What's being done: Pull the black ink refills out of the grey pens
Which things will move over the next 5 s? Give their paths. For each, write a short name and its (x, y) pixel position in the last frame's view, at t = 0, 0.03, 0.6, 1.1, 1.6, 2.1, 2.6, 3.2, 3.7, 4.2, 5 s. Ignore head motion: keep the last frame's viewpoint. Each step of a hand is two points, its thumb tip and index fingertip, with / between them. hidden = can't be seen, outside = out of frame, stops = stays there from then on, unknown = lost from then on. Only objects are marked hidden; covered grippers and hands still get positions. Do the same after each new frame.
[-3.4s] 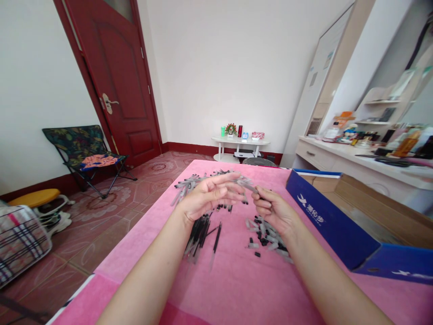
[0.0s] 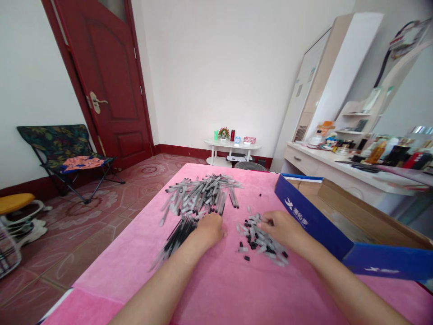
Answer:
grey pen: (233, 198) (233, 198) (231, 197) (233, 200) (214, 191) (212, 197) (182, 189) (219, 185) (233, 198) stops
right hand: (263, 224)/(270, 232) (259, 227)/(266, 235) (237, 205)/(236, 198) (243, 198)/(241, 200) (219, 207)/(221, 218) (221, 215)/(222, 217) (230, 219)/(232, 231) (251, 208)/(252, 210) (244, 192)/(247, 200) (242, 191)/(246, 201) (242, 192)/(244, 203)

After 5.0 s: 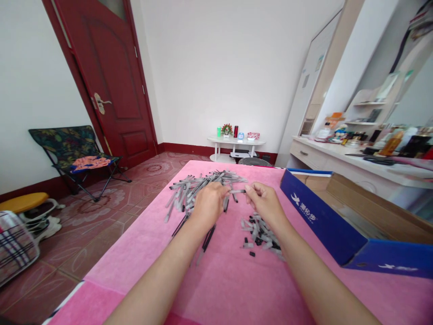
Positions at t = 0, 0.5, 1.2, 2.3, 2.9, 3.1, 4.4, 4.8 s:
grey pen: (236, 191) (239, 193) (231, 191) (233, 196) (234, 197) (234, 197) (225, 190) (233, 196)
left hand: (227, 193)/(232, 193) (231, 196)/(237, 194) (222, 192)/(228, 195) (226, 197)/(231, 200) (226, 197)/(233, 200) (227, 197)/(233, 201) (226, 186)/(224, 183) (227, 196)/(238, 194)
right hand: (246, 187)/(249, 198) (250, 185)/(253, 200) (243, 190)/(245, 199) (243, 196)/(246, 199) (243, 195)/(247, 201) (243, 196)/(247, 197) (233, 196)/(235, 204) (239, 190)/(234, 201)

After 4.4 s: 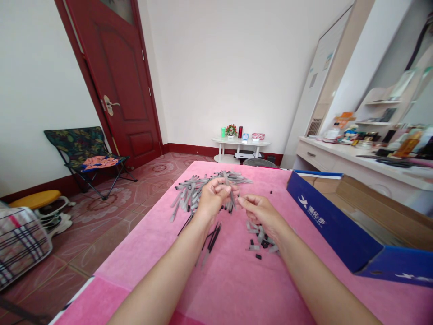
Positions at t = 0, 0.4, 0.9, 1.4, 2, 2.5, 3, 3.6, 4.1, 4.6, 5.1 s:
grey pen: (231, 191) (240, 197) (233, 186) (189, 163) (225, 182) (311, 167) hidden hidden hidden hidden hidden
left hand: (233, 187)/(230, 184) (233, 197)/(244, 196) (238, 186)/(241, 185) (196, 163)/(198, 166) (233, 183)/(229, 186) (237, 187)/(237, 195) (238, 186)/(238, 195) (216, 175)/(217, 183) (220, 180)/(222, 184) (233, 196)/(238, 194) (239, 188)/(240, 194)
right hand: (240, 197)/(241, 206) (245, 192)/(240, 203) (241, 194)/(236, 200) (221, 231)/(230, 237) (235, 197)/(233, 197) (304, 182)/(301, 183) unknown

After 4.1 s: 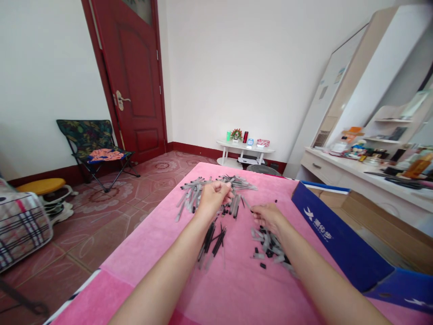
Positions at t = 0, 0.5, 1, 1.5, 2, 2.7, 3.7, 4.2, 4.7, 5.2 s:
grey pen: (248, 201) (251, 200) (251, 201) (246, 198) (255, 206) (251, 199) (248, 200) (249, 202) (247, 202) (244, 200)
left hand: (231, 185)/(232, 189) (242, 202)/(247, 201) (251, 195)/(250, 201) (245, 196)/(244, 202) (252, 213)/(245, 220) (245, 195)/(249, 196) (244, 195)/(246, 197) (244, 195)/(245, 197) stops

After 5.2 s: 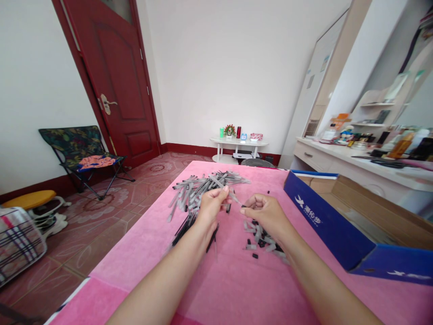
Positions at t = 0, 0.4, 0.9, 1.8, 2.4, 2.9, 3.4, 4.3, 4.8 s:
grey pen: (229, 193) (223, 191) (226, 192) (209, 183) (203, 177) (220, 181) (289, 170) hidden hidden
black ink refill: hidden hidden hidden (239, 200) (251, 190) (236, 201) hidden hidden hidden
blue shoebox: (351, 222) (351, 222) (351, 222) (351, 222) (351, 222) (351, 222) (351, 222) (351, 222) (362, 221)
left hand: (229, 187)/(231, 193) (224, 184)/(226, 190) (227, 186)/(229, 192) (218, 180)/(219, 185) (211, 175)/(213, 178) (226, 180)/(228, 186) (235, 190)/(237, 194) (219, 190)/(222, 190) (222, 191)/(225, 191)
right hand: (241, 208)/(247, 208) (263, 206)/(266, 212) (262, 220)/(264, 224) (251, 215)/(251, 214) (255, 206)/(253, 201) (236, 204)/(232, 207) (297, 184)/(296, 179) (261, 204)/(256, 200) (293, 201)/(292, 197)

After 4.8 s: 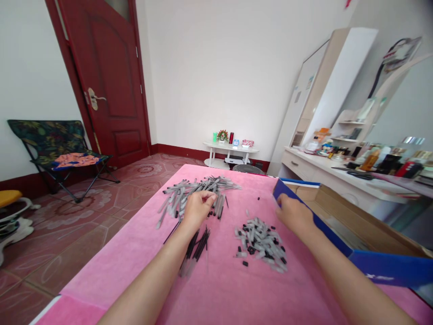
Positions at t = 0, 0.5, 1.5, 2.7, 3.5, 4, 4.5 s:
black ink refill: hidden hidden hidden hidden (219, 259) (218, 259) (203, 242)
blue shoebox: (342, 229) (335, 224) (320, 226) stops
left hand: (215, 197)/(217, 197) (217, 198)/(220, 198) (211, 191)/(215, 192) (212, 193)/(215, 194) (205, 182)/(207, 184) (205, 182)/(208, 184) (207, 186)/(210, 187)
right hand: (281, 208)/(281, 204) (280, 196)/(276, 195) (250, 215)/(248, 216) (232, 208)/(233, 210) (223, 234)/(220, 236) (224, 254)/(221, 251) (208, 227)/(208, 227)

